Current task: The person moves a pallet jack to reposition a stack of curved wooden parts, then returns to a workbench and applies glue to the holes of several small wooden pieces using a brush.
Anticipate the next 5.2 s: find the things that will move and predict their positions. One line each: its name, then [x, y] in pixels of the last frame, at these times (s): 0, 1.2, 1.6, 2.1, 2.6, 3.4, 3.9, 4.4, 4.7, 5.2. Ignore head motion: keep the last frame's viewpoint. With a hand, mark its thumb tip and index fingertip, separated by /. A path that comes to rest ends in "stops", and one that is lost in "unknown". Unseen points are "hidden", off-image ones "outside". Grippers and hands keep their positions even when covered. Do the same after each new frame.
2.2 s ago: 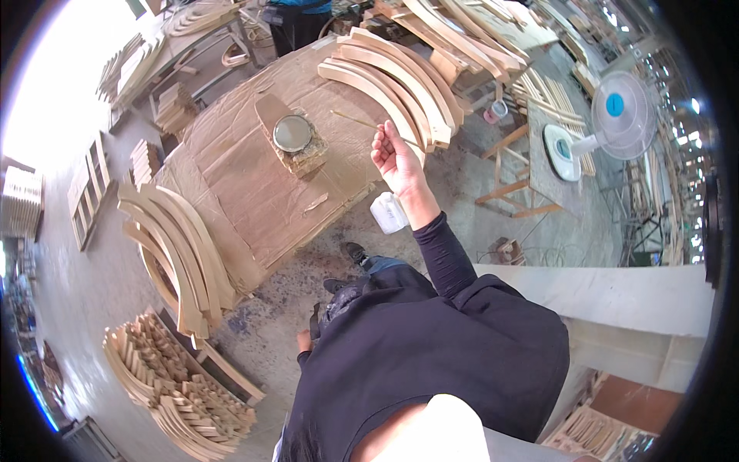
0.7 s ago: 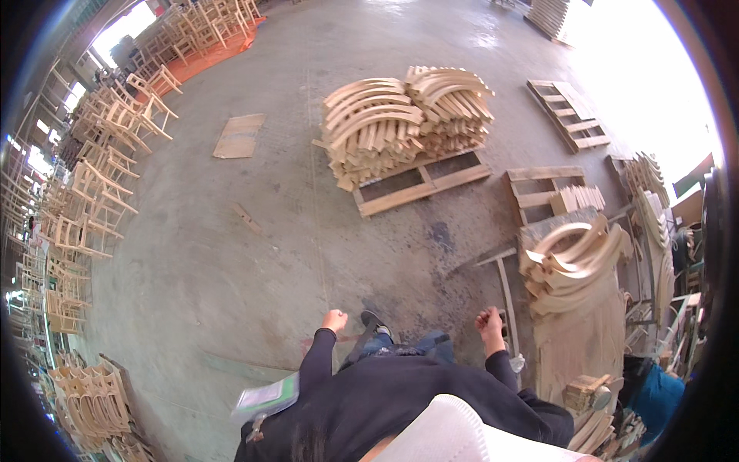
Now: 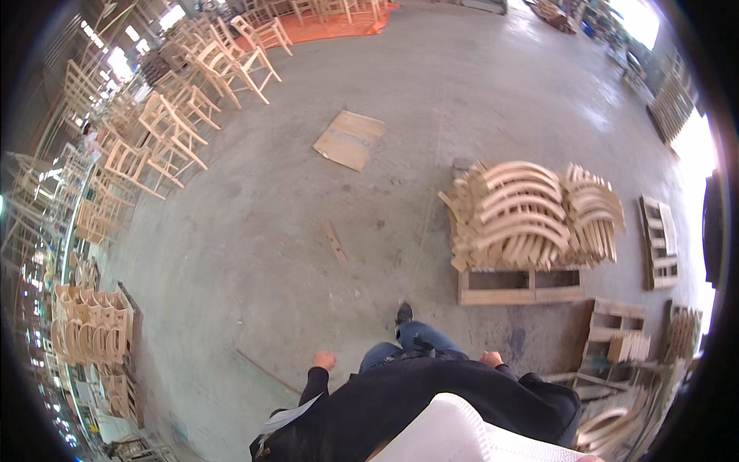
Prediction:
left hand: [337, 355]/[339, 362] [374, 121]/[373, 124] [412, 101]/[410, 105] [466, 53]/[464, 56] [486, 52]/[485, 54] [536, 42]/[535, 43] [540, 45]/[539, 46] [566, 35]/[565, 36] [560, 38]/[559, 38] [562, 31]/[561, 32]
right hand: [482, 357]/[483, 360] [466, 156]/[464, 161] [487, 104]/[485, 107] [512, 93]/[511, 95] [539, 75]/[537, 77] [562, 74]/[562, 77] [582, 57]/[581, 59] [585, 58]/[585, 59] [594, 55]/[594, 57] [586, 23]/[588, 25]

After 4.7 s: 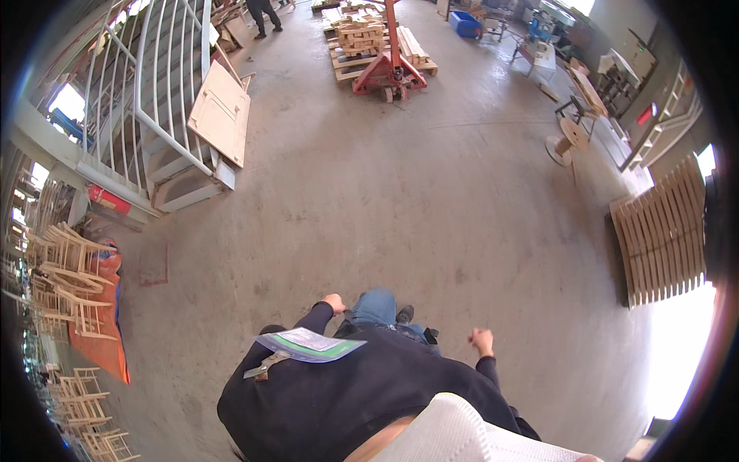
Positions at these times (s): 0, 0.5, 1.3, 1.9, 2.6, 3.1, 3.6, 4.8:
red pallet jack: [389, 73] [389, 73] [394, 80] [388, 87] hidden hidden hidden [303, 248]
left hand: [344, 303]/[340, 308] [368, 209]/[367, 211] [416, 219]/[417, 223] [447, 230]/[448, 233] [506, 290]/[506, 289] [450, 306]/[449, 306] [455, 351]/[456, 348] [429, 460]/[431, 457]
right hand: [474, 329]/[472, 336] [478, 109]/[488, 112] outside [405, 138]/[392, 132] [417, 236]/[402, 233] [406, 273]/[391, 269] [391, 317]/[377, 309] [346, 430]/[340, 418]

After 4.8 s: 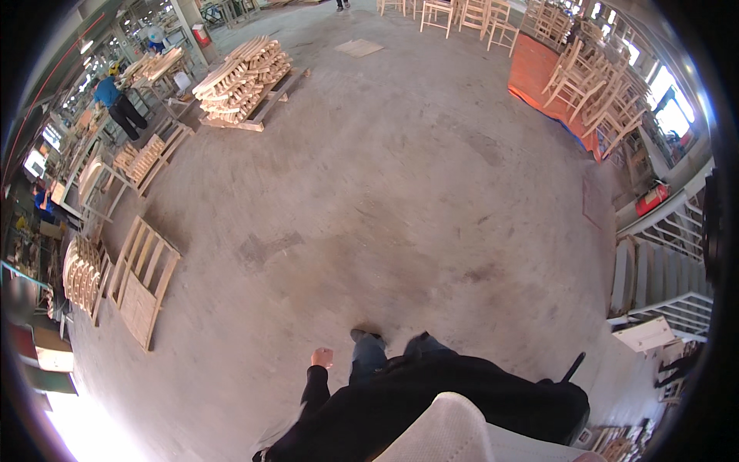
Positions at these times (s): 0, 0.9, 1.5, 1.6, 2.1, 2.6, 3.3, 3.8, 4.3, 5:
red pallet jack: [574, 367] [491, 276] [318, 291] [291, 294] [202, 319] [158, 353] [103, 416] [101, 431] [97, 421] [103, 419]
left hand: [330, 352]/[329, 355] [238, 278]/[239, 281] [204, 223]/[203, 224] [206, 222]/[206, 223] [165, 288]/[164, 283] [125, 358]/[124, 354] [93, 406]/[90, 401] [84, 393]/[81, 389] [100, 420]/[96, 412] outside
right hand: [486, 341]/[494, 342] [463, 288]/[468, 296] [293, 247]/[303, 258] [262, 256]/[271, 267] [178, 370]/[176, 376] [150, 423]/[147, 426] outside outside [95, 448]/[96, 449] [84, 425]/[84, 426]

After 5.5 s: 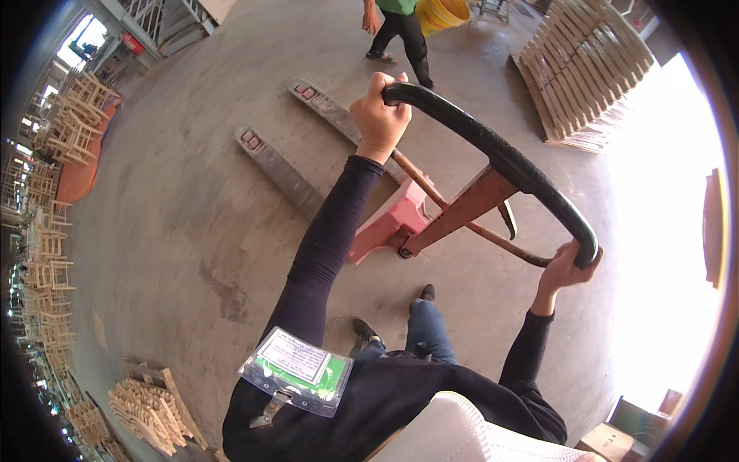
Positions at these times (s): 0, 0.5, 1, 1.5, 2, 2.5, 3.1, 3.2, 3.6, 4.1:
red pallet jack: [395, 219] [464, 170] [470, 203] [417, 190] [401, 166] [411, 161] [456, 148] [462, 146] [492, 128] [513, 128]
left hand: [405, 81]/[393, 95] [390, 33]/[383, 47] [392, 64]/[388, 69] [395, 76]/[391, 82] [385, 101]/[382, 101] [407, 115]/[409, 118] [441, 132]/[443, 136] [450, 132]/[452, 136] [480, 140]/[484, 145] [523, 149]/[527, 155]
right hand: [577, 239]/[581, 242] [577, 132]/[583, 131] [555, 114]/[561, 118] [539, 91]/[548, 89] [464, 51]/[466, 49] [425, 44]/[423, 41] [429, 37]/[426, 34] [430, 32]/[427, 29] [460, 24]/[455, 22] [473, 24]/[468, 19]

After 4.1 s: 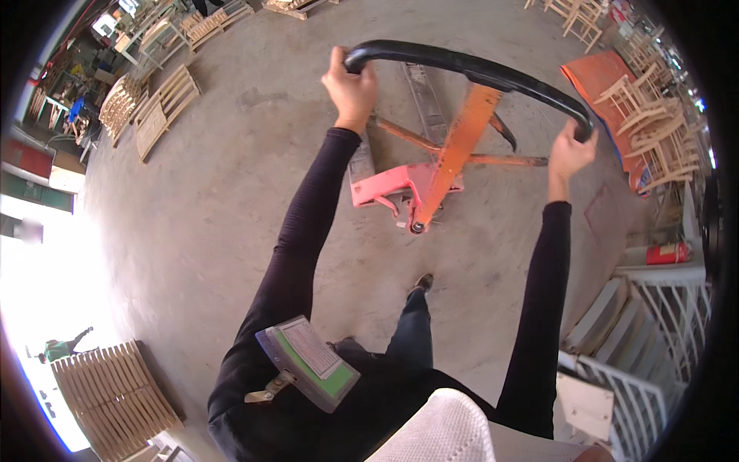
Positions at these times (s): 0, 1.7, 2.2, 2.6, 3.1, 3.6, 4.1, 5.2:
red pallet jack: [410, 185] [466, 258] [422, 187] [394, 135] [385, 79] [379, 69] [387, 70] [440, 51]
left hand: [365, 59]/[356, 58] [311, 69]/[301, 70] [318, 57]/[303, 55] [260, 61]/[255, 67] [247, 207]/[259, 228] [391, 276]/[385, 270] [423, 291]/[420, 284] [407, 151]/[399, 144]
right hand: [575, 118]/[582, 123] [586, 169]/[591, 178] [562, 80]/[566, 86] [476, 9]/[478, 17] [473, 158]/[487, 174] [500, 240]/[497, 234] [508, 255]/[509, 247] [523, 119]/[525, 115]

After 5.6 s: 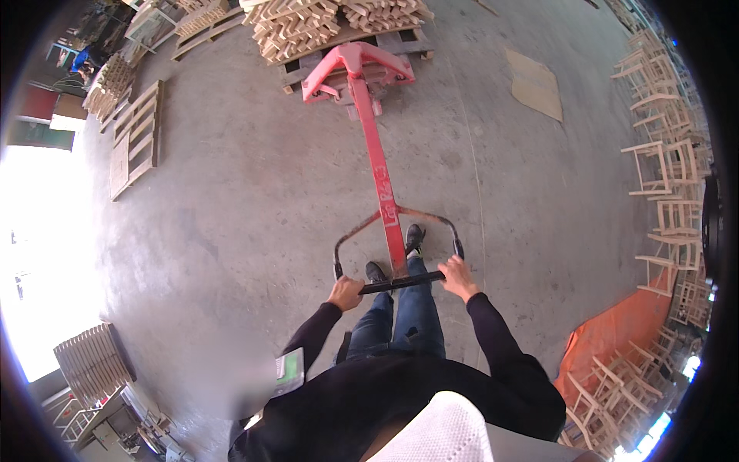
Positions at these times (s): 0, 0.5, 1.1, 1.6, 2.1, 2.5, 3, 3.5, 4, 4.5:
red pallet jack: [357, 69] [350, 62] [355, 67] [354, 64] [344, 68] [342, 75] [355, 73] [374, 73] [393, 67] [461, 68]
wooden pallet stacked with curved wooden parts: [341, 28] [341, 28] [341, 28] [341, 28] [341, 28] [341, 28] [341, 28] [341, 28] [341, 28] [457, 1]
left hand: [360, 291]/[358, 287] [315, 184]/[309, 178] [333, 163]/[321, 158] [363, 282]/[357, 275] [323, 201]/[316, 193] [355, 247]/[348, 241] [350, 284]/[348, 274] [316, 157]/[310, 145] [374, 267]/[359, 255] [462, 155]/[448, 160]
right hand: [443, 269]/[444, 268] [458, 144]/[462, 142] [461, 132]/[463, 126] [439, 264]/[439, 257] [445, 173]/[446, 170] [452, 223]/[450, 216] [434, 266]/[435, 261] [438, 134]/[441, 126] [438, 251]/[438, 236] [558, 235]/[559, 228]

